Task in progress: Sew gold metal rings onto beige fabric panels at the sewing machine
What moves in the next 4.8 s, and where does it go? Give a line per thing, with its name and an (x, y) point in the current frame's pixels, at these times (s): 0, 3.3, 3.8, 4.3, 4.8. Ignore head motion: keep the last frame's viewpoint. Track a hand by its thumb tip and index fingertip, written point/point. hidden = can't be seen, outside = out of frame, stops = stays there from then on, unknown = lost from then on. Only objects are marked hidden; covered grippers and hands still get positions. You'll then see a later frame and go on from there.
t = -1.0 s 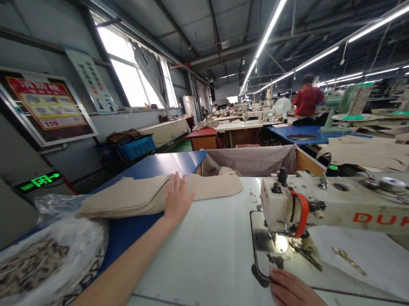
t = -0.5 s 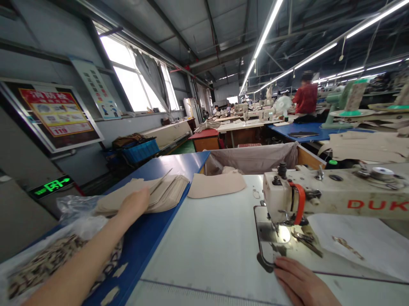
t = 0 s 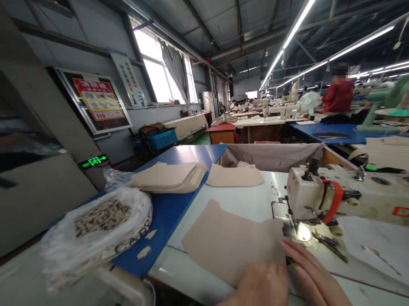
beige fabric panel: (231, 242) (250, 221) (246, 220) (242, 217) (242, 238)
left hand: (283, 284)/(282, 279) (278, 221)/(275, 223) (279, 222)/(278, 225) (279, 222)/(279, 224) (291, 236)/(291, 235)
right hand: (297, 271)/(282, 247) (368, 239)/(365, 243) unknown

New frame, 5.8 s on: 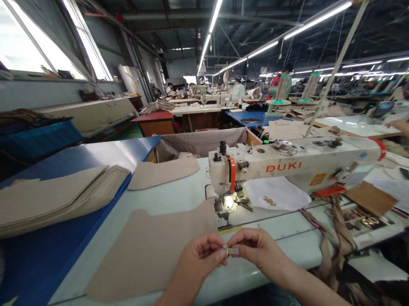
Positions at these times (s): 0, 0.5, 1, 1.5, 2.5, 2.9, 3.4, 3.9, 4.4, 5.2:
beige fabric panel: (157, 249) (157, 249) (157, 249) (157, 249) (157, 249) (157, 249) (167, 256) (167, 259) (167, 259) (170, 255)
gold metal ring: (227, 252) (223, 259) (219, 260) (218, 257) (222, 249) (222, 244) (216, 221) hidden hidden hidden
small beige fabric strip: (232, 252) (218, 257) (215, 263) (217, 260) (222, 253) (228, 245) (221, 220) (218, 212) stops
left hand: (229, 253)/(224, 249) (216, 249)/(219, 253) (225, 261)/(216, 264) (219, 261)/(215, 263) (223, 252)/(216, 255) (216, 232)/(216, 226) (214, 231)/(214, 211) (216, 216)/(217, 220) stops
right hand: (231, 251)/(229, 248) (221, 257)/(224, 256) (218, 260)/(221, 260) (224, 263)/(222, 266) (225, 252)/(222, 254) (233, 245)/(231, 253) (224, 222)/(224, 224) (221, 218)/(220, 220) (224, 213)/(222, 217) (235, 247)/(230, 244)

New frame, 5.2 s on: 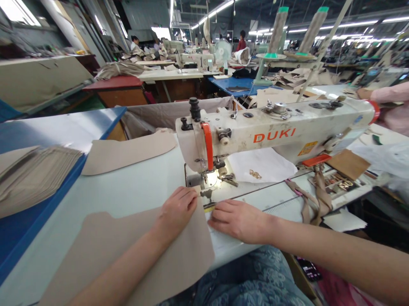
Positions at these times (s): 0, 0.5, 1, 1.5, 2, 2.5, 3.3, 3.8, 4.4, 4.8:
beige fabric panel: (131, 253) (131, 250) (133, 249) (137, 247) (138, 244) (137, 244) (131, 251) (129, 253) (151, 224) (150, 228)
left hand: (197, 196)/(199, 200) (197, 196)/(199, 200) (199, 197)/(199, 203) (200, 198)/(200, 202) (199, 199)/(201, 201) (200, 200)/(200, 202) (198, 200)/(201, 200) (196, 204)/(201, 200) (204, 188)/(209, 187) (206, 189)/(207, 191)
right hand: (216, 227)/(211, 223) (201, 221)/(203, 221) (200, 220)/(202, 220) (200, 221)/(202, 220) (200, 221)/(202, 220) (200, 221)/(202, 221) (200, 211)/(199, 208) (200, 211)/(200, 210) (207, 198)/(207, 195) (208, 201)/(208, 200)

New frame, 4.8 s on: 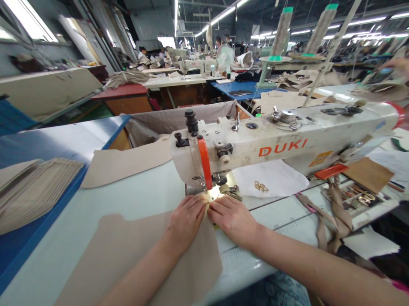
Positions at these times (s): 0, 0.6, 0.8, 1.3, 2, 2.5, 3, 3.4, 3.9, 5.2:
beige fabric panel: (144, 255) (141, 259) (141, 260) (142, 260) (141, 263) (147, 248) (147, 243) (146, 250) stops
left hand: (208, 205)/(210, 206) (207, 207)/(209, 210) (207, 207)/(210, 210) (209, 209)/(210, 210) (208, 210)/(210, 209) (208, 200)/(211, 199) (206, 197)/(209, 197) (207, 196)/(210, 197) (205, 202)/(209, 196) (204, 200)/(209, 195)
right hand: (210, 218)/(211, 216) (209, 221)/(210, 219) (208, 220)/(209, 219) (209, 223)/(212, 224) (209, 222)/(210, 220) (211, 211)/(213, 211) (211, 207)/(211, 208) (211, 208)/(211, 208) (210, 213)/(211, 213) (211, 211)/(209, 208)

